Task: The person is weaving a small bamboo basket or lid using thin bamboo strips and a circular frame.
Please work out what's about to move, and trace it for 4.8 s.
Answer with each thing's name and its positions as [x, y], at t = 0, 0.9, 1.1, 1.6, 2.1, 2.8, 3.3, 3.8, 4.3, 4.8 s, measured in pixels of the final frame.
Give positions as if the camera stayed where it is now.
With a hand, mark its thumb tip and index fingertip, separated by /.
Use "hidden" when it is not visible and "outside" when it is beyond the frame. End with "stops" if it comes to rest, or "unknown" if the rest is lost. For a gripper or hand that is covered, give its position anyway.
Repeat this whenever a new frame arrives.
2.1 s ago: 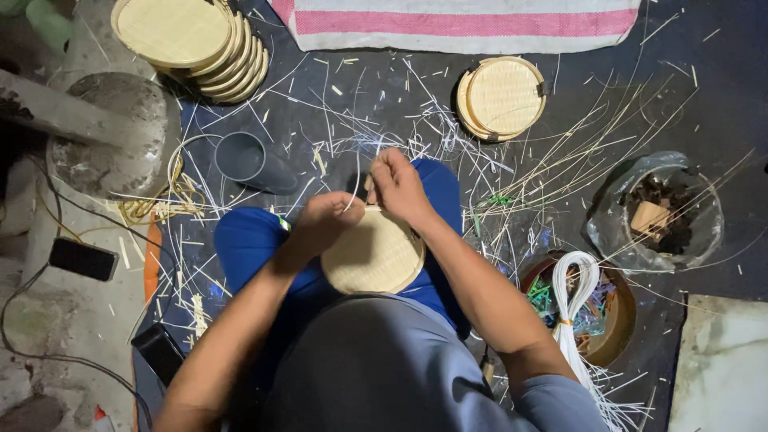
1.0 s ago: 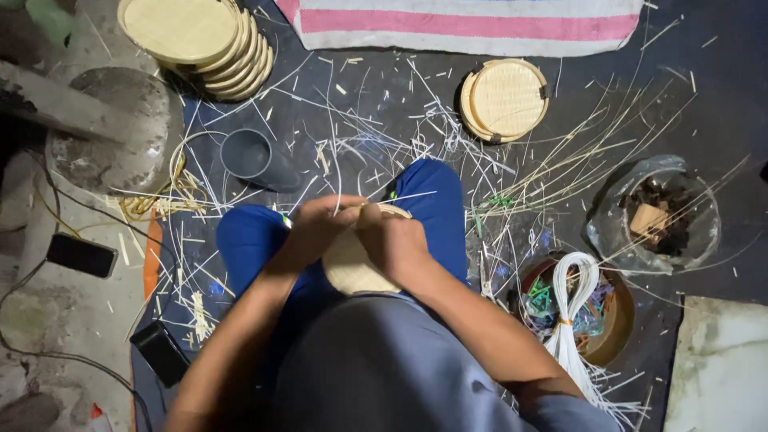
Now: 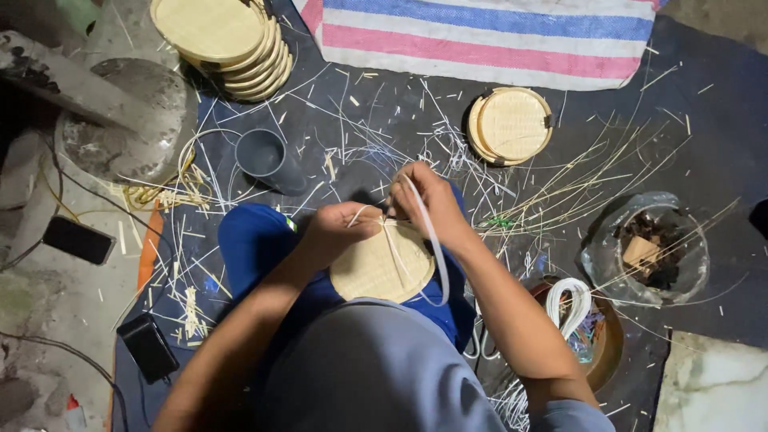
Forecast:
round woven bamboo tray: [382, 260] [383, 263] [383, 260] [380, 237] [380, 255] [368, 261] [384, 272] [381, 276] [348, 274] [351, 298]
thin white binding strip: [430, 228] [421, 222] [379, 210] [356, 201] [396, 201] [368, 209] [387, 221] [376, 215] [340, 215] [359, 234]
black binder clip: [428, 246] hidden hidden [411, 193] hidden hidden [437, 269] [434, 273] [429, 276] [424, 280]
left hand: [373, 228]/[379, 218] [378, 232]/[384, 224] [374, 225]/[380, 219] [349, 197]/[356, 191] [361, 213]/[368, 207] [358, 209]/[361, 202] [391, 234]/[365, 172] [389, 236]/[386, 180] [351, 208]/[354, 202] [347, 231]/[352, 223]
right hand: [395, 185]/[394, 183] [389, 202]/[394, 203] [394, 209]/[395, 206] [372, 244]/[383, 233] [364, 233]/[376, 227] [392, 247]/[398, 246] [390, 186]/[386, 189] [419, 214]/[404, 200] [368, 217]/[373, 213] [405, 251]/[399, 251]

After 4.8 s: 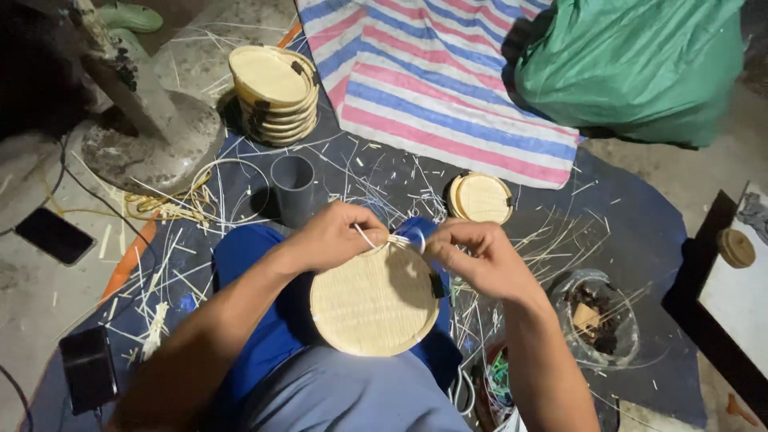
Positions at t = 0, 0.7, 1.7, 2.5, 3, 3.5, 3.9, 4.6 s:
round woven bamboo tray: [374, 298] [372, 317] [368, 317] [366, 317] [365, 320] [373, 317] [384, 317] [379, 315]
thin white binding strip: [396, 240] [404, 252] [387, 243] [364, 274] [376, 283] [388, 269] [400, 231] [428, 232]
black binder clip: [437, 286] [436, 305] [423, 304] hidden hidden hidden [438, 327] [430, 311]
left hand: [384, 239]/[385, 238] [373, 263]/[386, 248] [369, 274]/[375, 265] [365, 271]/[379, 260] [371, 271]/[379, 259] [381, 274]/[383, 258] [401, 275]/[404, 228] [384, 275]/[388, 268]
right hand: [435, 249]/[428, 252] [402, 256]/[403, 261] [383, 252]/[394, 256] [371, 289]/[373, 275] [395, 273]/[393, 281] [396, 271]/[392, 257] [402, 267]/[398, 272] [507, 224]/[514, 211]

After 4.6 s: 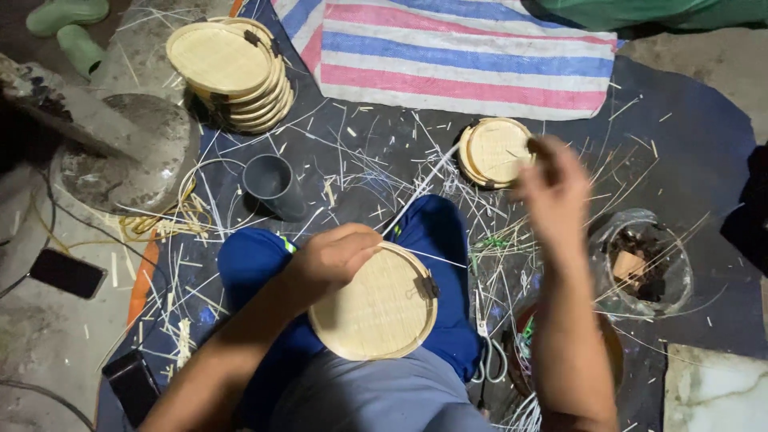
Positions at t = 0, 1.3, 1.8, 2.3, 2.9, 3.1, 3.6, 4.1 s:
round woven bamboo tray: [373, 301] [377, 293] [367, 294] [383, 289] [377, 310] [382, 309] stops
thin white binding strip: [420, 192] hidden [358, 228] [376, 235] [393, 240] [409, 236] [386, 238] [387, 245]
left hand: [373, 255]/[376, 247] [363, 249]/[366, 246] [358, 240]/[359, 245] [385, 243]/[385, 242] [377, 238]/[373, 247] [373, 241]/[374, 246] [380, 256]/[387, 255] [363, 261]/[382, 254]
right hand: [518, 164]/[526, 144] [383, 268]/[385, 251] [500, 239]/[515, 228] [453, 256]/[453, 240] [431, 263]/[415, 249] [440, 268]/[427, 249] [409, 236]/[419, 222] [412, 239]/[424, 229]

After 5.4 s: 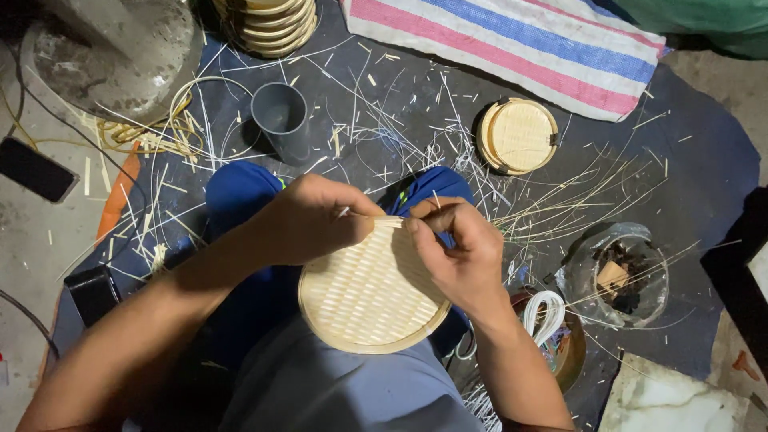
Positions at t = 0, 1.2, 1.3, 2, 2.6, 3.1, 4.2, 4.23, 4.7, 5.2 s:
round woven bamboo tray: [374, 283] [364, 284] [361, 277] [388, 264] [397, 266] [377, 304] [382, 295] [383, 295] [385, 295] [389, 295]
thin white binding strip: [386, 220] [402, 194] [402, 189] [405, 213] [408, 217] [397, 212] [423, 241] [422, 241] [406, 209] [399, 226]
left hand: [366, 228]/[378, 228] [373, 224]/[377, 222] [370, 220]/[372, 216] [378, 229]/[382, 219] [386, 237]/[390, 221] [386, 231]/[399, 213] [400, 219]/[401, 229] [399, 221]/[400, 230] [400, 231]/[394, 236] [399, 236]/[400, 229]
right hand: [413, 224]/[429, 232] [399, 226]/[408, 228] [403, 230]/[410, 221] [401, 230]/[388, 232] [402, 233]/[398, 241] [436, 238]/[424, 225] [438, 248]/[430, 237] [438, 248]/[429, 238] [435, 243]/[428, 237] [433, 241]/[429, 235]

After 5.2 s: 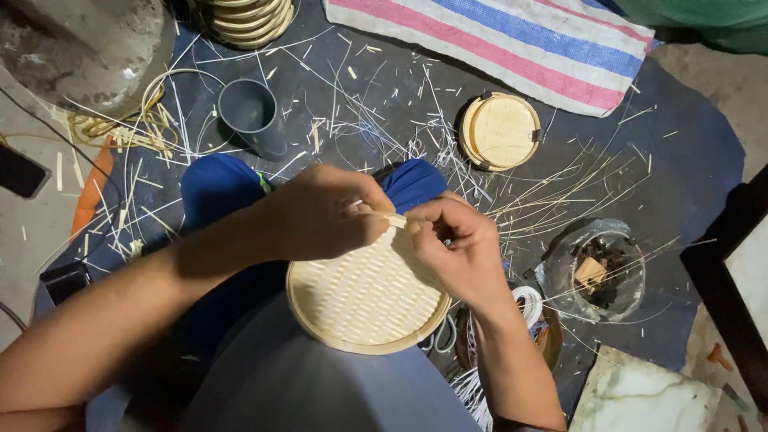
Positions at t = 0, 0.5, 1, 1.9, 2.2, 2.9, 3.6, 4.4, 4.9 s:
round woven bamboo tray: [368, 283] [366, 286] [360, 282] [359, 275] [360, 273] [371, 276] [364, 276] [365, 274] [349, 266]
thin white binding strip: [379, 214] [358, 197] [384, 179] [354, 126] [350, 91] [412, 62] [446, 1] outside [345, 1]
small metal awl: hidden hidden hidden hidden hidden hidden [395, 186] [380, 202] hidden
left hand: [378, 223]/[379, 216] [375, 222]/[379, 219] [370, 207]/[372, 208] [366, 207]/[360, 147] [360, 205]/[335, 116] [376, 208]/[377, 195] [374, 207]/[377, 206] [371, 206]/[372, 199] [350, 200]/[359, 182]
right hand: [414, 229]/[410, 223] [408, 222]/[405, 219] [402, 187]/[390, 174] [465, 119]/[454, 129] [460, 121]/[455, 125] [482, 98]/[462, 116] [428, 129]/[424, 152] [395, 148]/[392, 164] [363, 237]/[377, 226]

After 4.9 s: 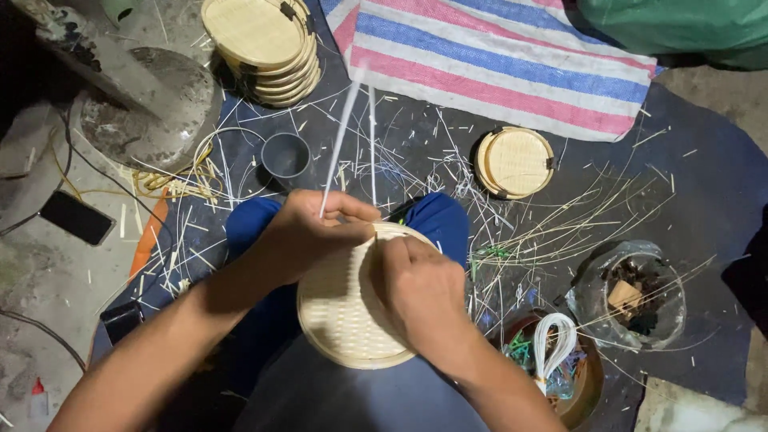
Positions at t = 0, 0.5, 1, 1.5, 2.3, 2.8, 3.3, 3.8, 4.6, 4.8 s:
round woven bamboo tray: [370, 295] [371, 296] [369, 299] [368, 300] [380, 308] [387, 317] [388, 318] [368, 264] [372, 272] [366, 270]
thin white binding strip: [358, 78] [359, 77] [395, 75] [337, 124] [367, 216] [490, 226] [472, 227] [382, 197] [364, 222] [362, 223]
left hand: [368, 235]/[377, 220] [367, 234]/[378, 224] [365, 234]/[379, 220] [363, 236]/[375, 216] [373, 242]/[384, 232] [382, 259]/[398, 240] [383, 260]/[400, 241] [356, 216]/[370, 209] [355, 230]/[363, 224] [348, 226]/[355, 219]
right hand: [381, 268]/[393, 257] [382, 272]/[396, 255] [357, 264]/[384, 257] [387, 274]/[392, 262] [447, 253]/[449, 244] [434, 195]/[436, 178] [424, 204]/[424, 191] [417, 224]/[427, 209] [371, 260]/[384, 258] [380, 261]/[387, 260]

